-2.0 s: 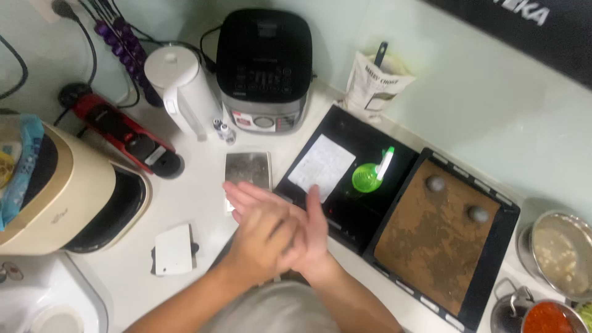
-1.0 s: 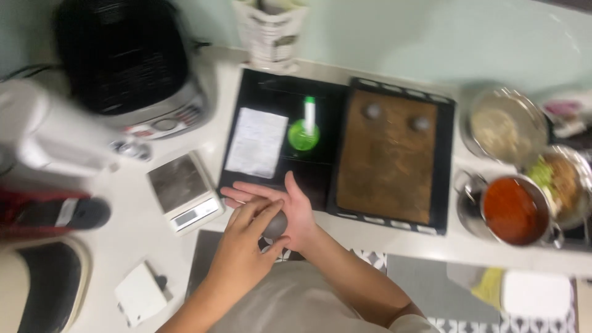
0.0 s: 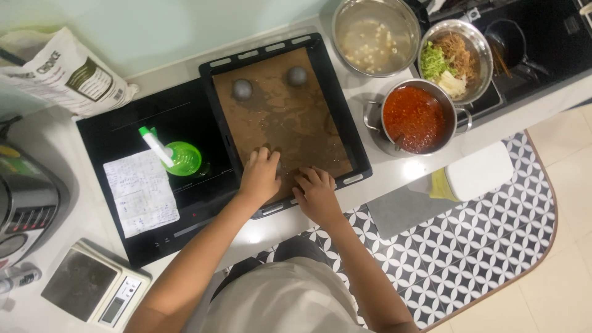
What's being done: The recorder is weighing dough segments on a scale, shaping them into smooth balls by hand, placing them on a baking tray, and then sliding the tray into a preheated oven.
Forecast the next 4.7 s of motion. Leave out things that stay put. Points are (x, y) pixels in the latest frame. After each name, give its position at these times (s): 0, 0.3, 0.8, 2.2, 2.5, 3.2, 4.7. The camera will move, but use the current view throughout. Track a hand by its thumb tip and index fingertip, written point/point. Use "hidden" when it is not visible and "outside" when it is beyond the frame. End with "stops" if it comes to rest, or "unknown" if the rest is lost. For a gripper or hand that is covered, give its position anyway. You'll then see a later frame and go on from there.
dark grey dough ball: hidden hidden hidden (37, 330) (33, 318) (33, 318) hidden
left hand: (278, 178)/(277, 153) (215, 231)/(209, 227) outside outside outside outside outside
right hand: (296, 190)/(296, 178) (269, 205)/(266, 200) outside outside outside outside outside

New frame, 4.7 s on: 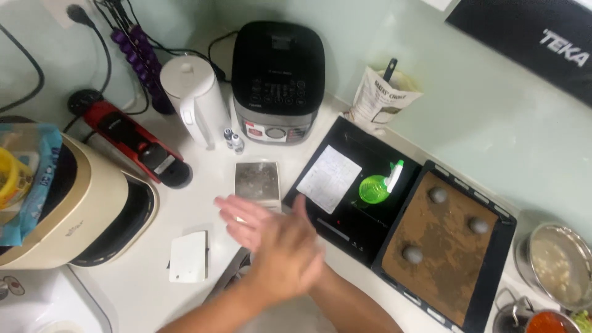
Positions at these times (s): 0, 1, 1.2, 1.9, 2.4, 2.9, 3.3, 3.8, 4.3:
dark grey dough ball: hidden (300, 267) (296, 262) (282, 244) (273, 232) (293, 264) (279, 241) (298, 265) hidden
left hand: (313, 243)/(311, 233) (314, 268)/(310, 256) (305, 240)/(297, 230) (310, 267)/(310, 250) (303, 244)/(296, 229) (308, 272)/(309, 256) (305, 260)/(303, 244) (311, 267)/(309, 254) (298, 251)/(296, 233)
right hand: (305, 194)/(236, 195) (326, 188)/(245, 191) (318, 196)/(238, 198) (319, 187)/(235, 196) (313, 189)/(233, 200) (322, 191)/(242, 193) (320, 191)/(243, 194) (319, 189)/(239, 192) (312, 193)/(229, 200)

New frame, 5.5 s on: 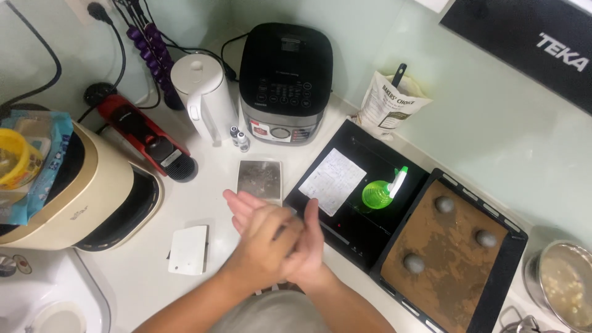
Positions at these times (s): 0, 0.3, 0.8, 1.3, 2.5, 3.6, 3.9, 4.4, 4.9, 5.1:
dark grey dough ball: (279, 231) (276, 225) (283, 245) (303, 254) hidden outside outside (442, 237) stops
white plastic dough scraper: (188, 250) (188, 250) (188, 250) (188, 250) (188, 250) (188, 250) (188, 250) (188, 250) (188, 250) (173, 252)
left hand: (302, 248)/(300, 232) (301, 242)/(296, 226) (304, 257)/(304, 249) (316, 260)/(315, 240) (430, 324)/(441, 318) outside outside/(501, 326) (396, 274)/(394, 269) (175, 248)/(150, 252) (178, 255)/(153, 255)
right hand: (320, 195)/(244, 195) (332, 190)/(250, 188) (327, 187)/(247, 187) (317, 187)/(244, 189) (486, 282)/(406, 231) outside/(468, 324) outside (450, 318)/(426, 303) (239, 249)/(237, 246) (202, 244)/(200, 239)

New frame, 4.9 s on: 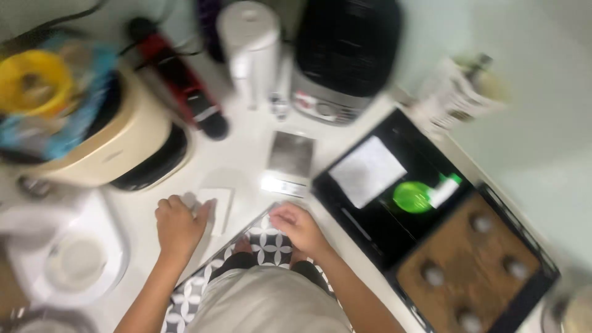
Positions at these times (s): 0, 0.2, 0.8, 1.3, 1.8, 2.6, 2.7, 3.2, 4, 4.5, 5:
dark grey dough piece: hidden hidden (224, 209) (282, 157) (292, 155) (292, 155) (292, 155) (292, 155) (305, 165) (289, 155) (289, 155)
dark grey dough slab: hidden hidden hidden (194, 209) (189, 200) (225, 198) (225, 198) (216, 194) (216, 194) (216, 194) (184, 191)
white plastic dough scraper: (216, 209) (209, 208) (195, 209) (171, 221) (183, 218) (219, 214) (220, 213) (233, 202) (293, 157) (240, 152) (183, 213)
left hand: (212, 205)/(187, 203) (212, 212)/(188, 206) (200, 209)/(189, 209) (169, 218)/(157, 223) (190, 218)/(179, 218) (222, 212)/(209, 204) (223, 212)/(211, 204) (235, 202)/(219, 196) (292, 158)/(285, 149) (242, 150)/(227, 141) (186, 212)/(172, 209)
right hand: (274, 220)/(272, 216) (234, 206)/(233, 200) (209, 218)/(197, 196) (256, 164)/(257, 137) (206, 216)/(193, 190) (238, 205)/(235, 198) (238, 205)/(237, 197) (245, 202)/(244, 197) (303, 161)/(302, 158) (285, 180)/(284, 171) (218, 214)/(203, 186)

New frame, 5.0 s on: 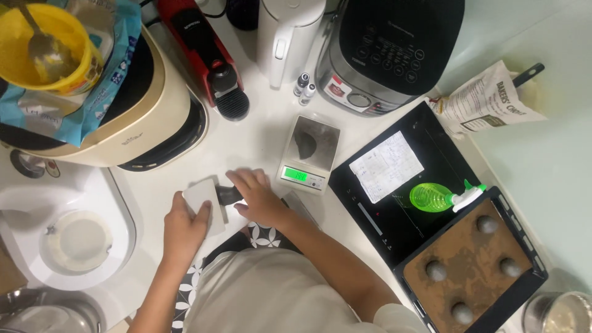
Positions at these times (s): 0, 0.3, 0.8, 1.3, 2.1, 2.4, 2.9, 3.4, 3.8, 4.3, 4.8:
white plastic dough scraper: (204, 203) (213, 208) (232, 208) (247, 194) (240, 190) (221, 199) (221, 209) (225, 211) (242, 188) (206, 191) (201, 185)
left hand: (208, 203)/(190, 197) (214, 208)/(200, 204) (235, 210)/(229, 204) (250, 201)/(239, 190) (246, 188)/(244, 188) (223, 197)/(205, 188) (223, 209)/(214, 204) (229, 212)/(215, 204) (243, 193)/(231, 178) (208, 179)/(206, 183) (268, 167)/(263, 156)
right hand: (239, 206)/(227, 176) (239, 198)/(235, 180) (250, 201)/(250, 193) (255, 201)/(254, 194) (250, 190)/(243, 181) (251, 189)/(251, 179) (311, 135)/(311, 126) (297, 150)/(296, 134) (250, 195)/(250, 189) (251, 194)/(251, 188) (323, 151)/(328, 143)

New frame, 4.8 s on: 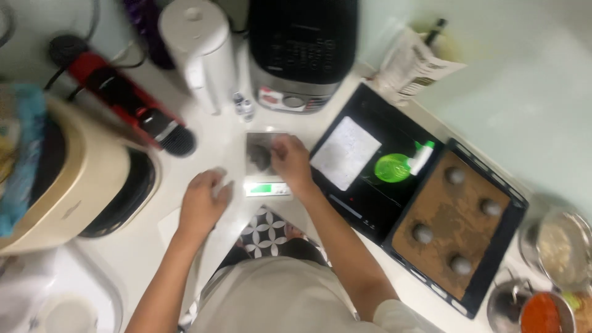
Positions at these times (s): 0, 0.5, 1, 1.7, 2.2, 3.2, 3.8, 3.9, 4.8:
dark grey dough ball: (422, 233) (422, 233) (422, 233) (436, 236) (432, 224) hidden (409, 243) (388, 239) hidden
dark grey dough piece: (260, 156) (246, 153) (254, 161) (265, 160) (265, 160) (265, 160) (265, 160) (265, 160) hidden
left hand: (224, 187)/(216, 177) (252, 156)/(250, 148) (268, 165)/(262, 155) (440, 254)/(462, 238) (458, 246)/(466, 235) outside (465, 262)/(460, 258) (435, 250)/(429, 249) (415, 238)/(419, 236)
right hand: (275, 151)/(276, 143) (274, 155)/(278, 150) (324, 208)/(325, 194) (436, 281)/(449, 266) (441, 282)/(446, 266) (589, 296)/(506, 245) (490, 238)/(466, 227) (503, 220)/(499, 219) (501, 197)/(506, 195)

